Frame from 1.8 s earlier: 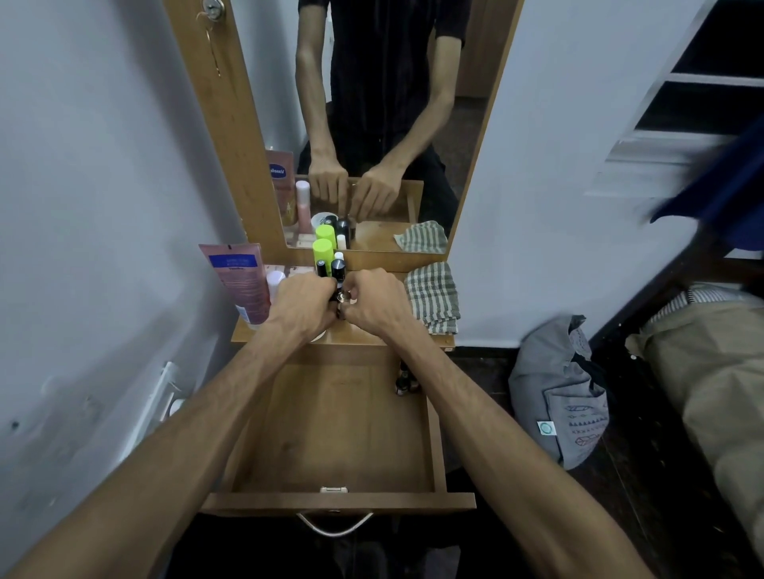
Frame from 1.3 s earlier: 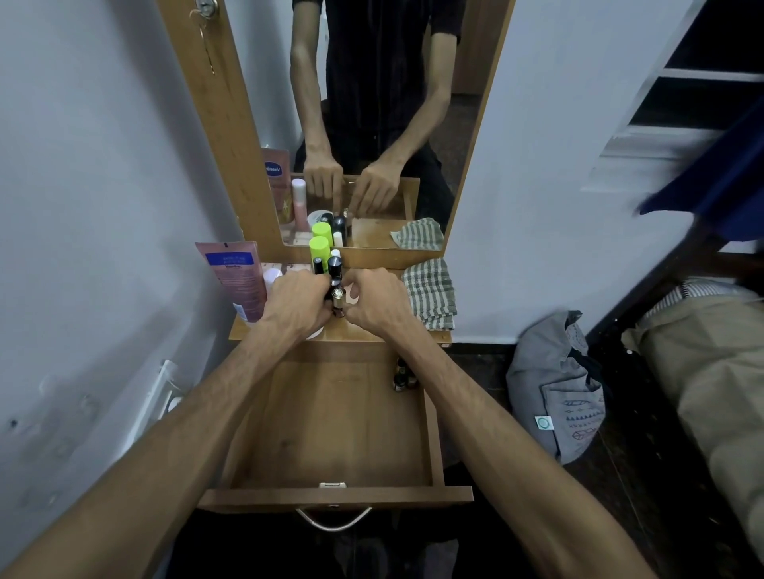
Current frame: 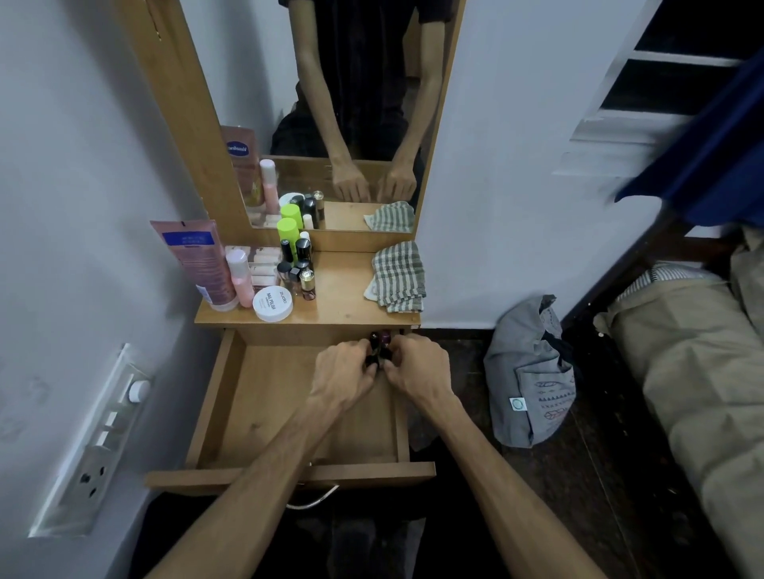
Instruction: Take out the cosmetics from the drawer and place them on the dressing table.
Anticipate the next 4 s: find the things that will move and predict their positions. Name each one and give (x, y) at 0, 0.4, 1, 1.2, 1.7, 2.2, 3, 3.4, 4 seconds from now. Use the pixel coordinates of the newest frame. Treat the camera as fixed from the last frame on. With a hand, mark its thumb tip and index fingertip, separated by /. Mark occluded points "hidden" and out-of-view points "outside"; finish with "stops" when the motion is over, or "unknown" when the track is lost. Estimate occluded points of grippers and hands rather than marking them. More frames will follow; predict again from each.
dark nail polish bottle with label: (370, 359) (369, 352) (351, 363) (333, 356) (303, 301) stops
beige nail polish bottle with black cap: (386, 355) (384, 349) (371, 366) (352, 354) (317, 301) stops
left hand: (376, 361)/(366, 355) (373, 358)/(367, 353) (358, 366)/(349, 363) (334, 347)/(325, 344) (302, 287)/(296, 282) (297, 283)/(291, 277) (335, 339)/(330, 337) (370, 350)/(366, 336) (376, 345)/(372, 338)
right hand: (385, 356)/(394, 352) (381, 347)/(386, 341) (374, 357)/(378, 358) (351, 339)/(356, 338) (311, 290)/(316, 290) (306, 284)/(307, 276) (371, 334)/(368, 332) (388, 339)/(390, 340) (383, 346)/(387, 343)

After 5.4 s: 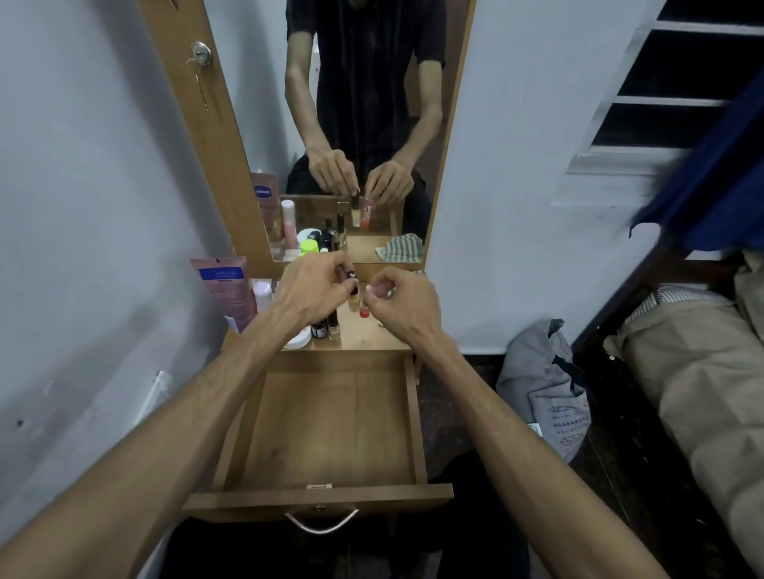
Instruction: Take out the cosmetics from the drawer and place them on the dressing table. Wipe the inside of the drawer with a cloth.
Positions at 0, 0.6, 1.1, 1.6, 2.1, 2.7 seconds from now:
yellow nail polish bottle with black cap: (353, 294) (337, 285) stops
red bottle with pink cap: (365, 303) (343, 308) (339, 307) stops
left hand: (352, 279)/(350, 275) (333, 278)/(337, 275) (328, 279)/(333, 276) (346, 266)/(344, 259) (411, 299)/(408, 287) (411, 332)/(401, 307)
right hand: (367, 291)/(371, 289) (343, 297)/(342, 293) (339, 298)/(339, 291) (371, 299)/(370, 293) (426, 289)/(443, 283) (418, 300)/(413, 302)

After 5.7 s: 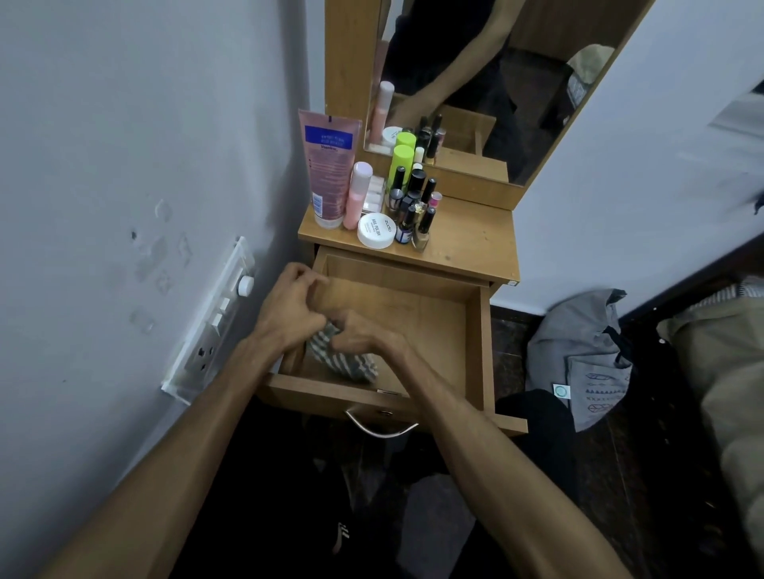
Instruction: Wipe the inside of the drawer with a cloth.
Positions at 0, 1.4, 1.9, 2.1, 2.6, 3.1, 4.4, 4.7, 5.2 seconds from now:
green checked cloth: (340, 356) hidden (438, 385) (436, 386) (384, 293) (359, 372) (319, 277) (319, 356) (334, 317)
left hand: (318, 324)/(328, 296) (431, 327)/(437, 309) (423, 370)/(436, 373) (415, 375)/(422, 381) (379, 302)/(383, 286) (354, 362)/(360, 357) (302, 277)/(304, 273) (292, 337)/(286, 337) (324, 327)/(318, 324)
right hand: (336, 347)/(324, 331) (438, 321)/(432, 306) (436, 381)/(423, 360) (433, 381)/(420, 376) (393, 303)/(385, 285) (376, 370)/(366, 372) (324, 290)/(306, 267) (317, 337)/(308, 351) (346, 329)/(335, 325)

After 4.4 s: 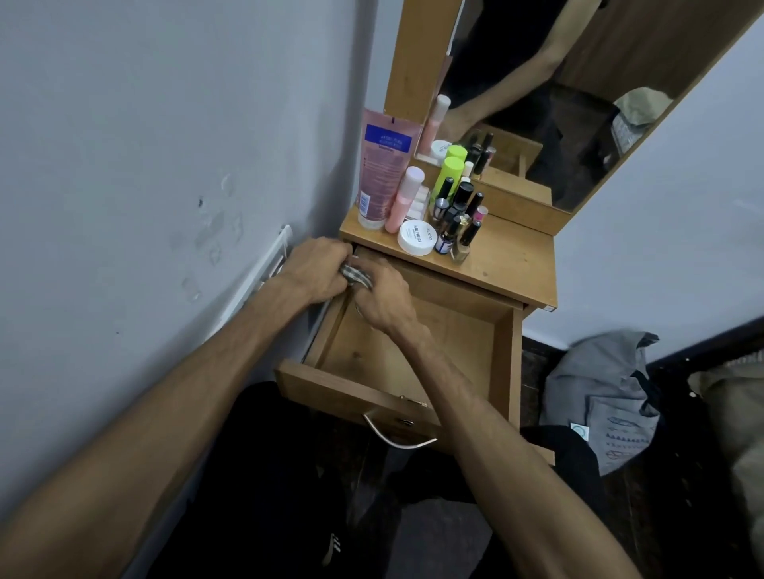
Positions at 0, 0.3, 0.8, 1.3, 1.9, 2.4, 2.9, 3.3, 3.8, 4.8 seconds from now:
green checked cloth: (356, 276) (347, 353) (369, 316) (414, 276) (510, 307) (490, 363) (513, 421) (524, 431) (415, 405) (300, 386)
left hand: (339, 273)/(342, 269) (325, 330)/(317, 330) (358, 325)/(352, 321) (406, 310)/(395, 301) (490, 343)/(498, 328) (489, 363)/(494, 365) (497, 408)/(486, 415) (503, 409)/(508, 418) (395, 380)/(399, 388) (297, 408)/(287, 382)
right hand: (359, 289)/(344, 264) (348, 334)/(337, 347) (379, 330)/(368, 324) (413, 304)/(409, 303) (499, 335)/(492, 325) (499, 358)/(495, 352) (531, 420)/(507, 423) (531, 425)/(506, 411) (404, 390)/(397, 366) (310, 393)/(284, 394)

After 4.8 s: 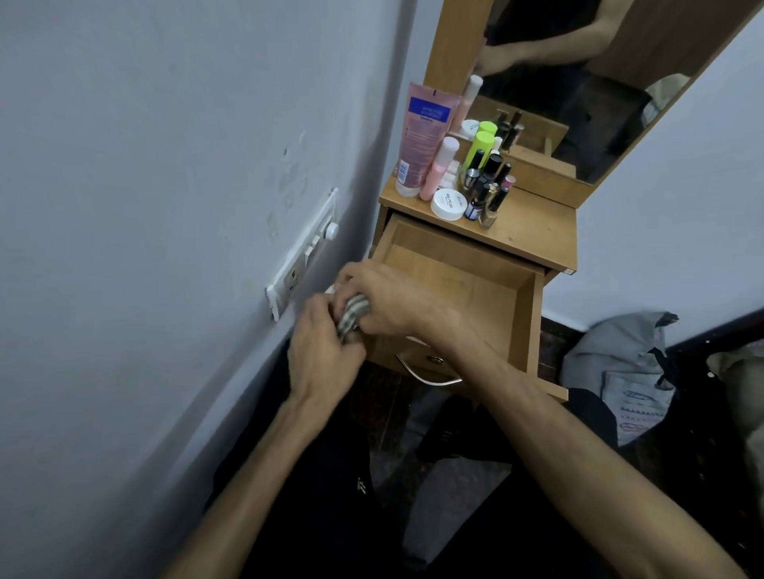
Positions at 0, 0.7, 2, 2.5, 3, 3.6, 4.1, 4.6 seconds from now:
green checked cloth: (351, 315) (536, 377) (535, 353) (548, 415) (572, 387) (437, 349) (358, 302) (337, 327)
left hand: (348, 333)/(340, 311) (539, 395)/(519, 371) unknown
right hand: (358, 322)/(338, 321) (550, 382)/(532, 388) (548, 339)/(539, 333) (557, 394)/(542, 393) (578, 382)/(585, 396) (423, 346)/(433, 346) (355, 313)/(352, 305) (344, 348)/(339, 337)

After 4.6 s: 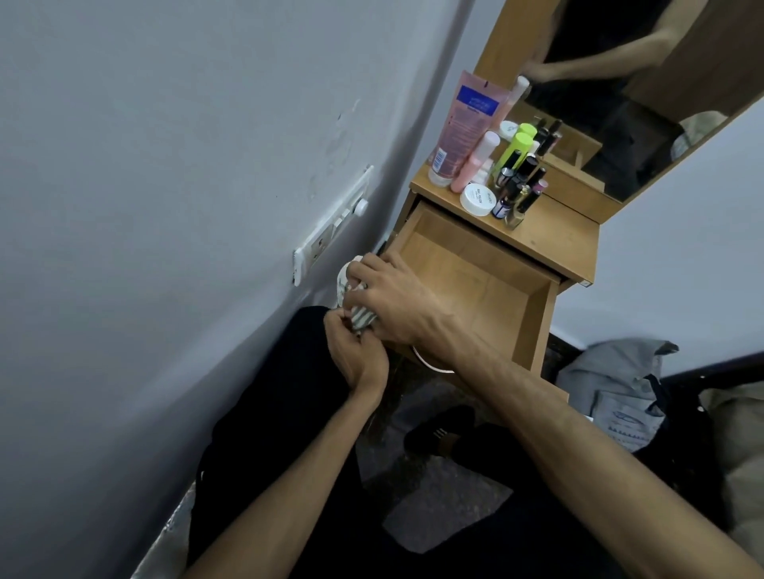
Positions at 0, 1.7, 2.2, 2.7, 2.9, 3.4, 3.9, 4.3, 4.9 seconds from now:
green checked cloth: (356, 301) (492, 398) (450, 396) (405, 394) (469, 375) (443, 280) (426, 216) (425, 212) (420, 234)
left hand: (365, 328)/(359, 319) (428, 333)/(420, 332) (424, 328)/(420, 330) (426, 328)/(422, 335) (420, 338)/(419, 345) (421, 343)/(418, 349) (380, 304)/(374, 313) (371, 275)/(364, 274) (368, 263)/(357, 250)
right hand: (360, 321)/(356, 311) (496, 418)/(510, 409) unknown

